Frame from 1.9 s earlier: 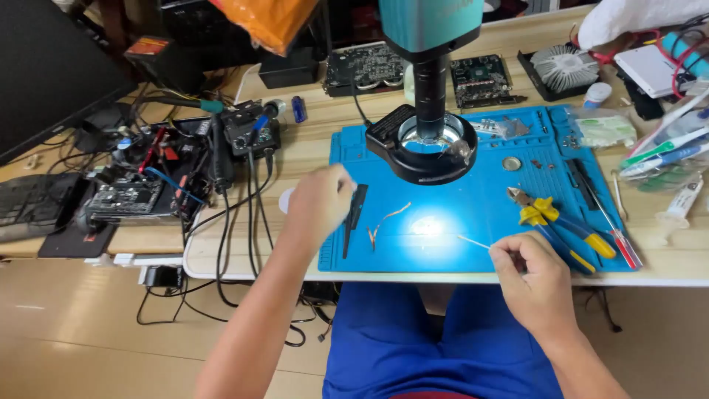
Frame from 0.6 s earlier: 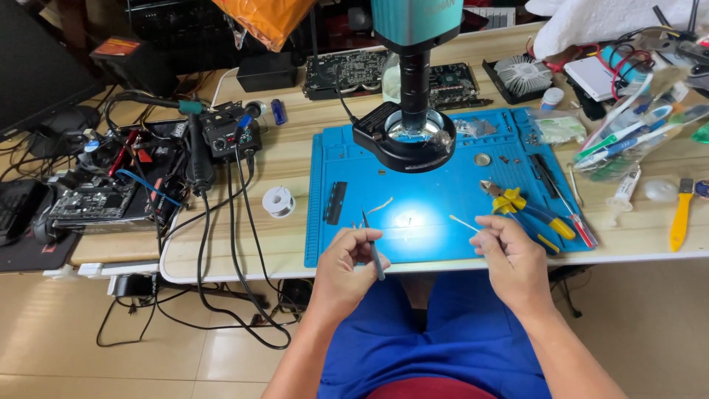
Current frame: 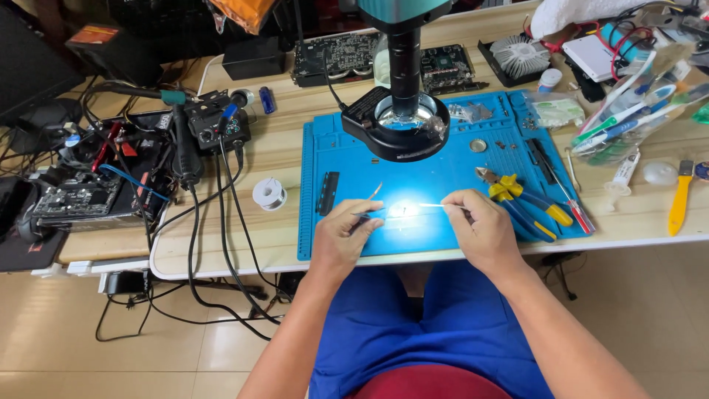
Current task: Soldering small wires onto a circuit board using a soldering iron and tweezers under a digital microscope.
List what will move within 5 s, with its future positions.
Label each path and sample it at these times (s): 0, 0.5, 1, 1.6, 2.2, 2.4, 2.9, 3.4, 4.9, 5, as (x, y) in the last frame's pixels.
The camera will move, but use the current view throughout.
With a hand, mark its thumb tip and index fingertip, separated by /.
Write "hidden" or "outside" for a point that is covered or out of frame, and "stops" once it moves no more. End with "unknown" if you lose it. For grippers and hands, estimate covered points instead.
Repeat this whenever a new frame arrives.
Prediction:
black tweezers: (361, 221) (377, 197) (376, 195) (375, 191) (377, 192) (375, 191) (374, 192) (373, 193) (378, 197) (378, 197)
copper desoldering braid: (373, 195) (373, 178) (371, 177) (365, 176) stops
left hand: (379, 220)/(381, 205) (391, 205)/(390, 192) (391, 203)/(389, 189) (389, 198)/(388, 187) (390, 197)/(391, 187) (388, 196)/(389, 188) (386, 197)/(388, 192) (387, 200)/(389, 194) (390, 204)/(393, 200) (390, 203)/(393, 200)
right hand: (450, 206)/(446, 203) (449, 206)/(446, 206) (444, 202)/(442, 205) (438, 206)/(437, 210) (436, 208)/(441, 216) (435, 206)/(440, 215) (432, 214)/(439, 218) (436, 213)/(440, 216) (441, 213)/(444, 216) (442, 214)/(443, 217)

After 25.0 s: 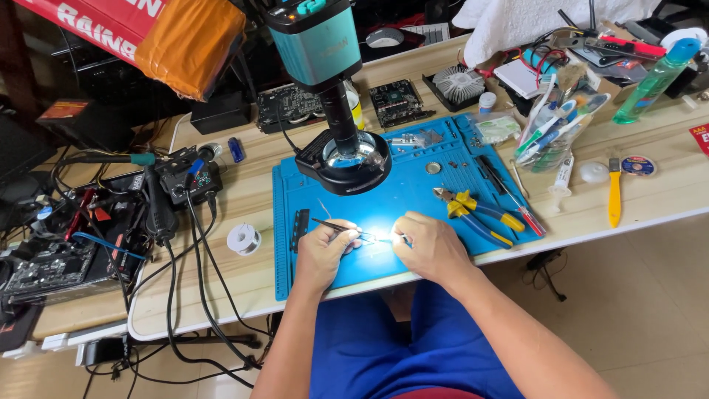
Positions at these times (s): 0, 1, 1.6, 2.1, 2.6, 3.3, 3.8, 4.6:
black tweezers: (340, 228) (340, 228) (341, 229) (339, 228) (340, 229) (340, 230) (341, 230) (324, 229)
thin white swab stick: (389, 239) (391, 234) (390, 245) (391, 243) (390, 241) (393, 242) (396, 241) (402, 213)
copper desoldering braid: (326, 211) (326, 211) (326, 211) (326, 211) (326, 211) (326, 211) (326, 211) (343, 209)
left hand: (355, 231)/(357, 227) (356, 231)/(357, 227) (354, 232)/(356, 227) (353, 232)/(355, 224) (353, 233)/(353, 226) (353, 234)/(353, 227) (353, 232)/(354, 224) (341, 228)/(341, 219)
right hand: (397, 239)/(411, 244) (399, 235)/(408, 241) (397, 243)/(412, 247) (398, 241)/(410, 246) (398, 240)/(407, 242) (401, 243)/(412, 246) (406, 240)/(416, 244) (413, 216)/(403, 210)

